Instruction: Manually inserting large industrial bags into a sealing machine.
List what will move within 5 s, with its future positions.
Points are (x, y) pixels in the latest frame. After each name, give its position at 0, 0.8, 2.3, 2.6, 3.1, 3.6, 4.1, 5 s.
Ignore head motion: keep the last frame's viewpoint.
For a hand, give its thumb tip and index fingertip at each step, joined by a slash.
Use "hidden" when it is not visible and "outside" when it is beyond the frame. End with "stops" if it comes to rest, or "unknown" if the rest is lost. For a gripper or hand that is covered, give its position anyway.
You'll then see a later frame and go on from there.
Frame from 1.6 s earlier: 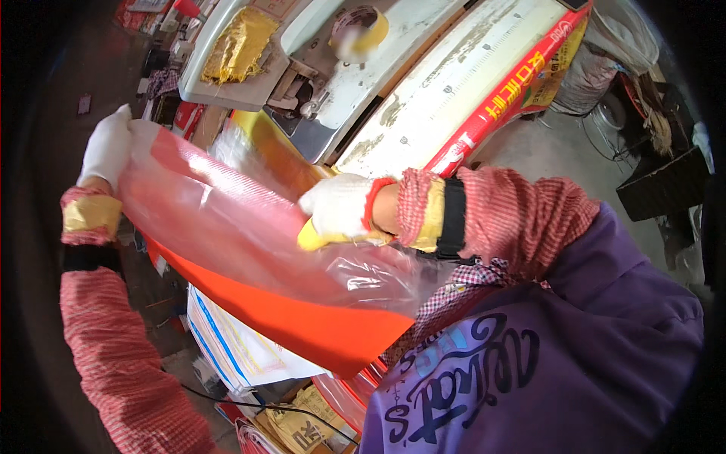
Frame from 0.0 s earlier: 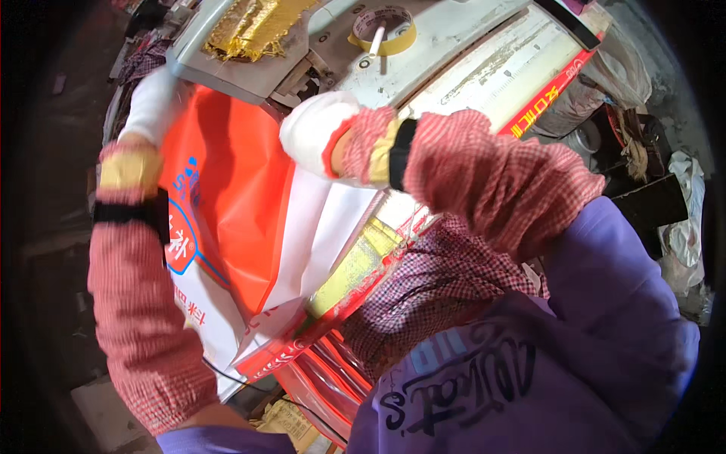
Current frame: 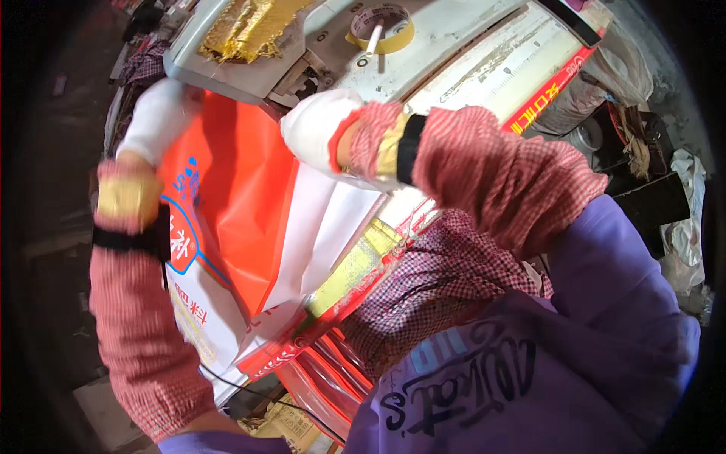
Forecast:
orange and white fertilizer bag with liner: (238, 210) (252, 198) (221, 255) (215, 215) (229, 229) (230, 251) (219, 274) (241, 266)
left hand: (195, 97)/(191, 95) (397, 379)/(293, 361) (362, 419)/(354, 414) (412, 373)/(387, 352) (432, 380)/(413, 368) (406, 387)/(398, 366) (412, 373)/(391, 370) (412, 355)/(403, 343)
right hand: (320, 147)/(317, 140) (297, 141)/(295, 137) (291, 190)/(297, 184) (293, 197)/(297, 192) (291, 190)/(293, 186) (312, 232)/(304, 219) (324, 281)/(313, 272) (323, 186)/(319, 151)

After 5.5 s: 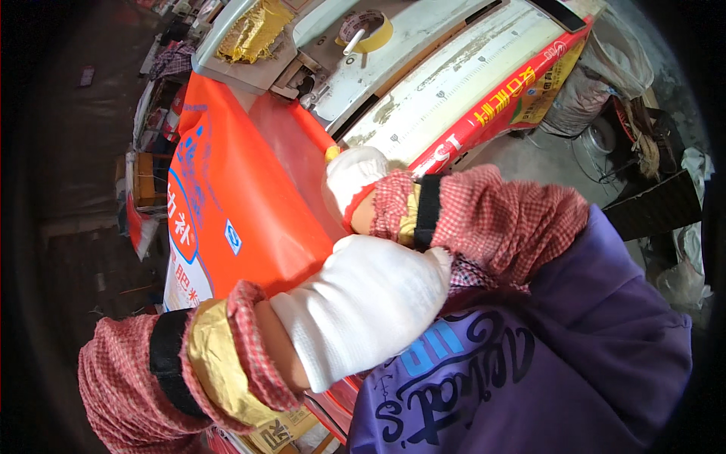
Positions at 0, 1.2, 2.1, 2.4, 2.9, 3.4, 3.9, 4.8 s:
orange and white fertilizer bag with liner: (238, 199) (179, 161) (163, 235) (196, 229) (236, 300) (234, 341) (272, 410) (328, 370)
left hand: (427, 281)/(421, 269) (297, 135)/(292, 136) (180, 284)/(168, 271) (200, 289)/(199, 287) (249, 389)/(250, 374) (283, 399)/(282, 383) (325, 447)/(323, 441) (400, 383)/(398, 386)
right hand: (336, 181)/(342, 170) (305, 145)/(294, 139) (208, 175)/(217, 175) (291, 212)/(284, 201) (183, 245)/(163, 228) (296, 229)/(276, 218) (265, 342)/(267, 332) (334, 313)/(338, 308)

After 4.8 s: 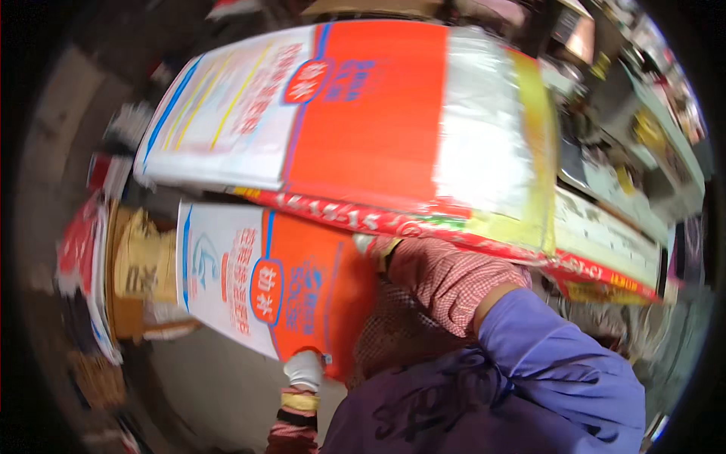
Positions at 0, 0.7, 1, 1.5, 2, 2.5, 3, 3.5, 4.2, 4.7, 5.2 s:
orange and white fertilizer bag with liner: (278, 284) (309, 295) (309, 295) (309, 295) (309, 295) (309, 295) (309, 295) hidden hidden hidden hidden
orange and white fertilizer bag with liner: (312, 108) (335, 87) (334, 86) (324, 89) (325, 84) (317, 85) (349, 88) (351, 118) (326, 142) (409, 125) (445, 137)
left hand: (324, 358)/(315, 358) (452, 138)/(444, 133) (437, 175)/(438, 169) (445, 103)/(434, 106) (449, 113)/(439, 112) (457, 115)/(444, 107) (399, 76)/(385, 70) (472, 217)/(464, 196) (459, 7)/(464, 5) outside (591, 8)/outside
right hand: (355, 250)/(361, 250) (417, 270)/(406, 260) (472, 131)/(466, 149) (459, 117)/(464, 133) (484, 94)/(488, 125) (435, 95)/(445, 117) (398, 123)/(389, 112) (475, 84)/(464, 83) (406, 137)/(402, 140) (449, 303)/(438, 282) (581, 230)/(588, 183)

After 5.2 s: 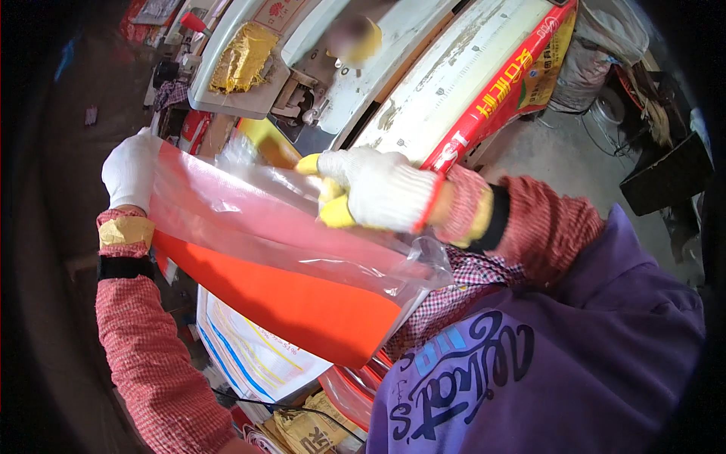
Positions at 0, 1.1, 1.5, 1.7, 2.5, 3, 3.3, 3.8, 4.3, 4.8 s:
orange and white fertilizer bag with liner: (278, 255) (344, 247) (346, 244) (308, 225) (262, 215) (264, 204) (273, 211) (254, 208) (263, 222) (269, 217)
left hand: (149, 136)/(144, 142) (275, 127)/(278, 123) (293, 130)/(295, 124) (234, 117)/(231, 117) (291, 205)/(281, 201) (374, 320)/(368, 312) (399, 326)/(394, 319) (302, 336)/(291, 333) (374, 353)/(370, 339) (383, 353)/(375, 330)
right hand: (332, 224)/(308, 170) (447, 220)/(436, 210) (452, 226)/(456, 226) (365, 184)/(373, 200) (317, 153)/(317, 145) (316, 202)/(316, 199) (314, 184)/(318, 168) (315, 175)/(319, 171) (303, 169)/(306, 161) (289, 166)/(293, 161)

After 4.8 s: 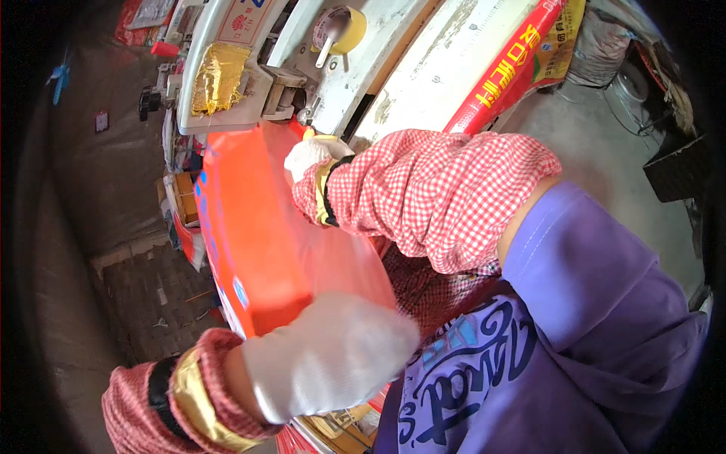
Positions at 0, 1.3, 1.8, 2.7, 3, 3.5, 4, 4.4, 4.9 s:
orange and white fertilizer bag with liner: (267, 233) (155, 247) (141, 347) (267, 351) (264, 421) (298, 428) (358, 397) (353, 377) (334, 406)
left hand: (372, 362)/(366, 341) (262, 155)/(262, 157) (155, 322)/(134, 324) (300, 385)/(314, 369) (328, 383)/(334, 370) (373, 435)/(374, 428) (448, 393)/(450, 383) (460, 369)/(466, 370) (297, 277)/(290, 275)
right hand: (287, 171)/(291, 165) (292, 190)/(278, 156) (266, 269)/(261, 261) (239, 286)/(228, 279) (320, 237)/(296, 228) (332, 323)/(332, 319) (372, 300)/(376, 294) (362, 283)/(360, 277) (373, 284)/(374, 281)

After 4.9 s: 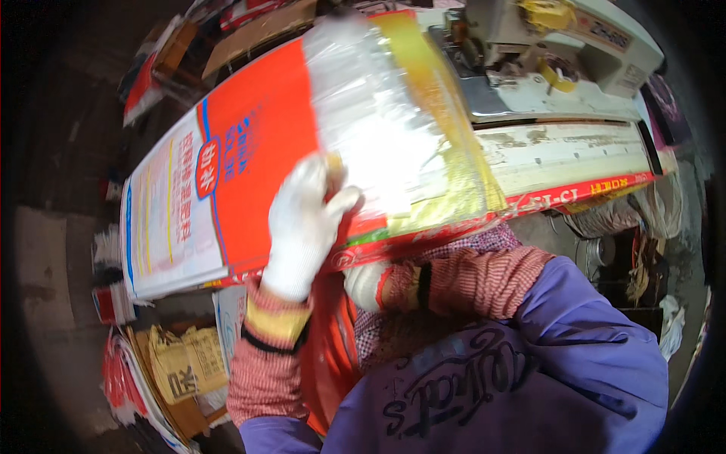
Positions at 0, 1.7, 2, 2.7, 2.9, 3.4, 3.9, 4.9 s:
orange and white fertilizer bag with liner: (221, 176) (240, 223) (270, 234) (234, 151) (286, 157) (320, 164) (271, 171) (384, 220)
left hand: (347, 187)/(330, 179) (365, 380)/(363, 376) (329, 96)/(345, 34) unknown
right hand: (366, 257)/(369, 255) (322, 74)/(321, 82) (286, 150)/(293, 127) (314, 319)/(307, 316) (401, 286)/(387, 279) (517, 164)/(510, 110) (419, 180)/(412, 173) (549, 241)/(543, 234)

